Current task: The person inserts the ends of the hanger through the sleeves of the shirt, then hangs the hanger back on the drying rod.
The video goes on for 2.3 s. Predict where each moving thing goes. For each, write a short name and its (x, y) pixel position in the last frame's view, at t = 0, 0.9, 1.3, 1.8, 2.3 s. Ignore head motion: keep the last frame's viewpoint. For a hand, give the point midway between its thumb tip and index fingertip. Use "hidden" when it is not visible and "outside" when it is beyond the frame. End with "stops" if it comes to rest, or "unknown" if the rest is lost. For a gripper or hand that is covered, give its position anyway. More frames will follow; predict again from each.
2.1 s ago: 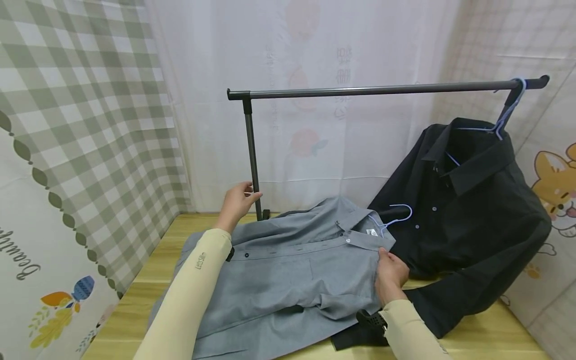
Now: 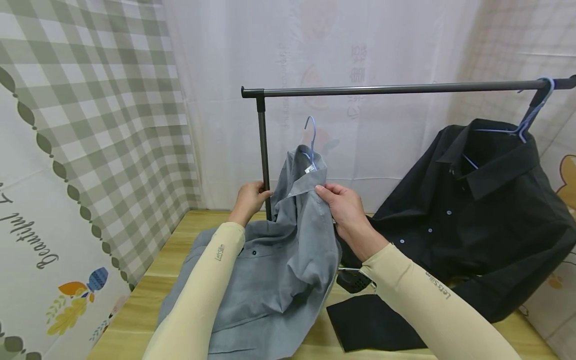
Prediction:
gray shirt on a blue hanger: (284, 258) (275, 242) (274, 245) (275, 250) (275, 251)
right hand: (323, 187) (305, 144) (299, 146) (296, 165) (305, 191)

